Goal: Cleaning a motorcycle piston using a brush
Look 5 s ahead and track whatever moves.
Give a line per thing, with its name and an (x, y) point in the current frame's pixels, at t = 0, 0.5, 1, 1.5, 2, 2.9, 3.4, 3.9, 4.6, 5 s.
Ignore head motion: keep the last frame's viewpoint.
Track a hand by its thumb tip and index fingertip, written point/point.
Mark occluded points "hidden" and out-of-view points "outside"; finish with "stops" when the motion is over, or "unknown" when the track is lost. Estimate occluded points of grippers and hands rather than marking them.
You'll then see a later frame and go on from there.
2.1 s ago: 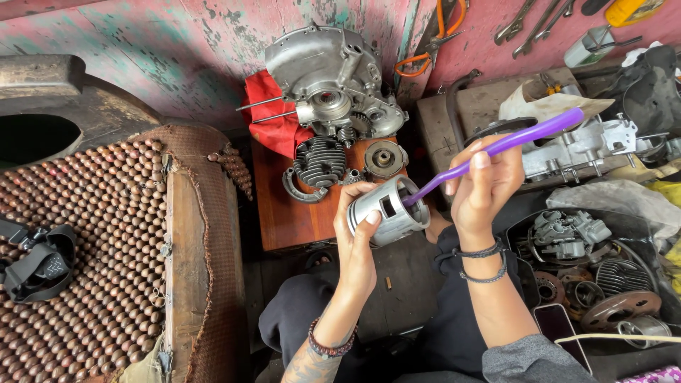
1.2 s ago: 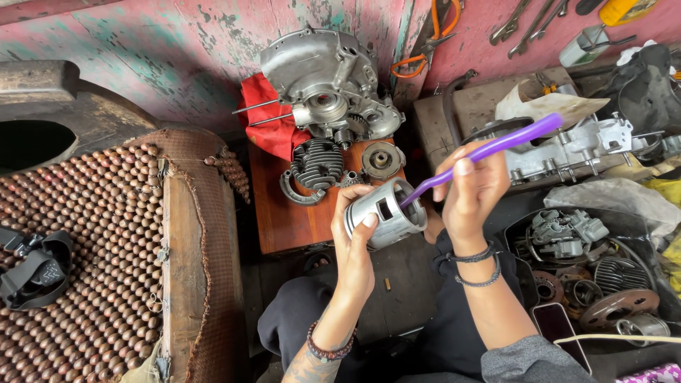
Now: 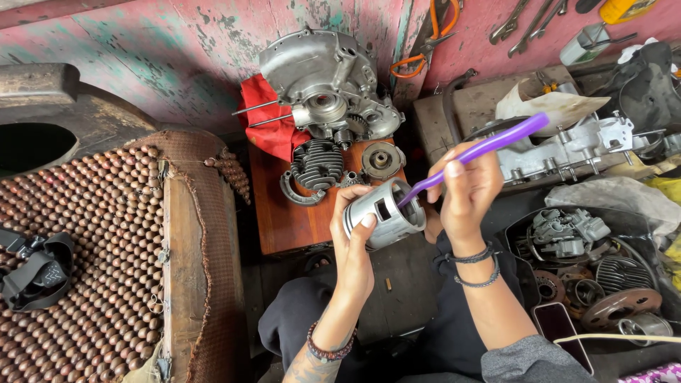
purple toothbrush: (470, 155) (466, 157) (483, 151) (480, 152) (474, 155) (480, 150) (483, 148) (469, 152) (471, 151) (465, 162)
left hand: (372, 213)/(372, 195) (372, 215)/(372, 194) (372, 214)/(374, 195) (373, 213)/(373, 194) (373, 212)/(373, 193) (374, 213)/(373, 193) (375, 213)/(375, 194) (374, 213)/(374, 193) (374, 214)/(373, 194) (359, 204)/(371, 189)
right hand: (453, 159)/(448, 160) (445, 161)/(443, 162) (471, 153)/(465, 154) (465, 155)/(460, 156) (455, 159)/(450, 160) (469, 152)/(462, 153) (472, 151)/(465, 151) (449, 158)/(445, 159) (457, 153)/(451, 154) (466, 192)/(435, 149)

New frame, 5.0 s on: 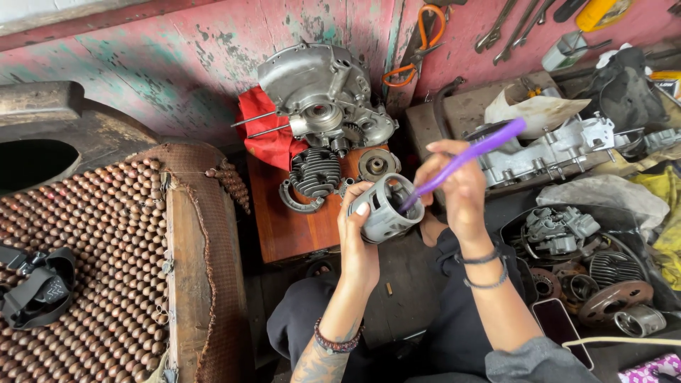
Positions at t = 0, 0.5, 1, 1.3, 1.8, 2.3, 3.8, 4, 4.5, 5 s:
silver motorcycle piston: (386, 209) (371, 217) (373, 217) (372, 218) (369, 218) (372, 218) (384, 215) (378, 215) (377, 214) (389, 209)
purple toothbrush: (461, 161) (449, 190) (450, 190) (448, 192) (446, 192) (449, 194) (467, 199) (456, 169) (451, 164) (468, 153)
left hand: (363, 204)/(374, 190) (349, 217)/(358, 198) (351, 218)/(361, 197) (350, 219)/(359, 198) (348, 218)/(356, 197) (350, 218)/(359, 197) (359, 209)/(371, 194) (350, 210)/(365, 194) (354, 209)/(366, 193) (368, 203)/(375, 186)
right hand: (463, 188)/(432, 150) (477, 370)/(481, 372) outside outside outside outside (467, 241)/(471, 188) (453, 171)/(438, 157) (452, 144)/(438, 163) (483, 130)/(461, 153)

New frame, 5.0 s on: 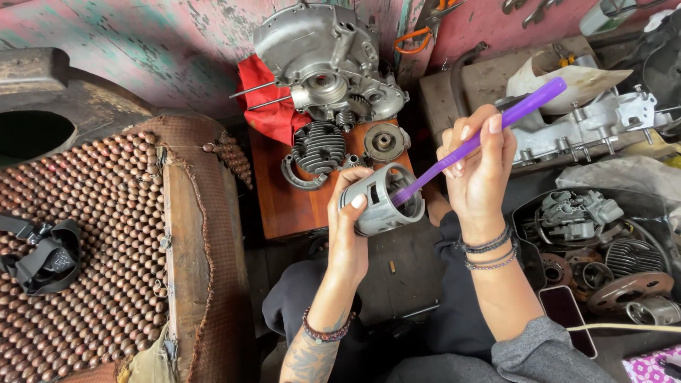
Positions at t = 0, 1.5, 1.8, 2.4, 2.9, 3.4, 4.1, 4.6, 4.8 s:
purple toothbrush: (476, 140) (493, 134) (494, 136) (495, 140) (481, 139) (491, 140) (490, 142) (439, 145) (432, 148)
left hand: (359, 194)/(369, 174) (362, 196)/(370, 178) (367, 197)/(374, 179) (369, 197)/(375, 178) (370, 197)/(375, 178) (377, 200)/(377, 177) (382, 201)/(379, 179) (341, 201)/(363, 177) (339, 208)/(364, 179)
right hand: (495, 115)/(468, 140) (522, 123)/(482, 142) (526, 123)/(480, 147) (525, 127)/(476, 152) (501, 133)/(450, 162) (517, 136)/(464, 157) (512, 140)/(458, 161) (538, 174)/(506, 149) (454, 222)/(440, 216)

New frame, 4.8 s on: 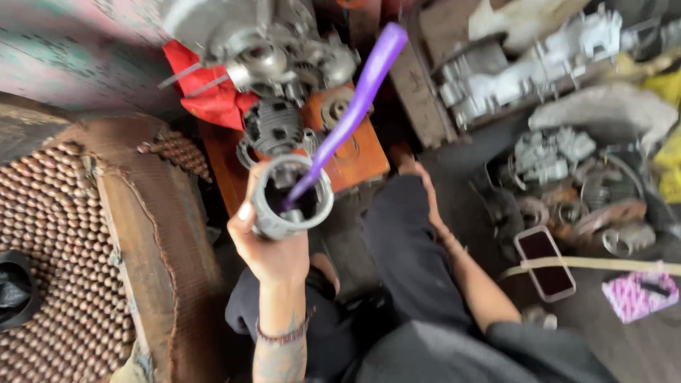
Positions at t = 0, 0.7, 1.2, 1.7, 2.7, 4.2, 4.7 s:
silver motorcycle piston: (292, 196) (294, 192) (293, 193) (277, 223) (300, 199) (314, 189) (304, 186)
purple toothbrush: (348, 119) (346, 117) (349, 118) (344, 152) (382, 122) (413, 110) (434, 112)
left hand: (247, 208)/(278, 167) (254, 197)/(277, 174) (253, 195)/(265, 159) (228, 238)/(260, 191) (268, 205)/(291, 170) (302, 199)/(302, 164) (306, 198)/(290, 161)
right hand: (421, 184)/(408, 180) (428, 195)/(426, 197) (434, 165)/(429, 173) (447, 171)/(437, 168) (357, 130)/(354, 134) (414, 79)/(395, 135) (446, 76)/(417, 133)

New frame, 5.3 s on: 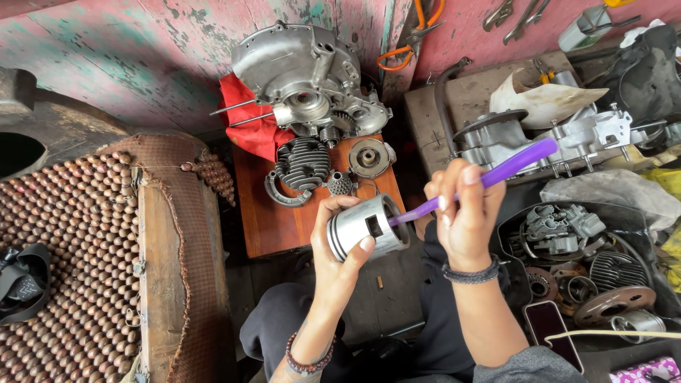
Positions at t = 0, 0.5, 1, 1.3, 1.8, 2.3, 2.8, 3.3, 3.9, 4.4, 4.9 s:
purple toothbrush: (473, 185) (460, 186) (458, 184) (466, 178) (459, 180) (462, 182) (467, 180) (475, 178) (463, 180) (462, 181) (469, 177)
right hand: (474, 164)/(453, 202) (454, 166)/(434, 209) (449, 163)/(432, 205) (475, 150)/(451, 192) (458, 156)/(438, 198) (459, 160)/(442, 197) (470, 155)/(453, 194) (490, 147)/(463, 191) (463, 156)/(445, 195) (465, 157)/(441, 202) (487, 148)/(460, 191)

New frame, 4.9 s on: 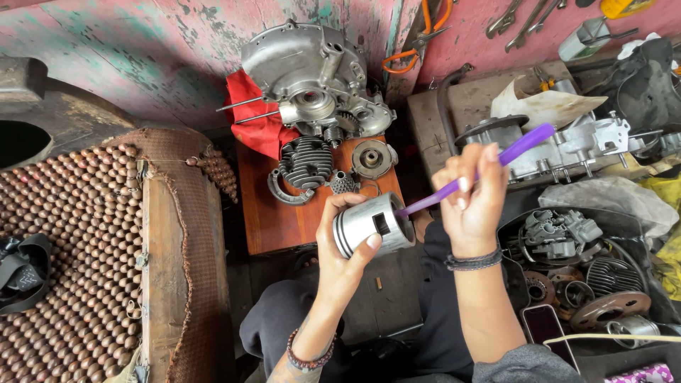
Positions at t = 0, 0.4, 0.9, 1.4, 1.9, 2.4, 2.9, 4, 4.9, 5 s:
right hand: (494, 145)/(466, 187) (485, 147)/(458, 191) (497, 144)/(471, 185) (506, 140)/(476, 181) (510, 139)/(481, 182) (505, 141)/(476, 184) (497, 147)/(468, 188) (495, 145)/(467, 189) (481, 146)/(457, 189) (452, 155)/(434, 198)

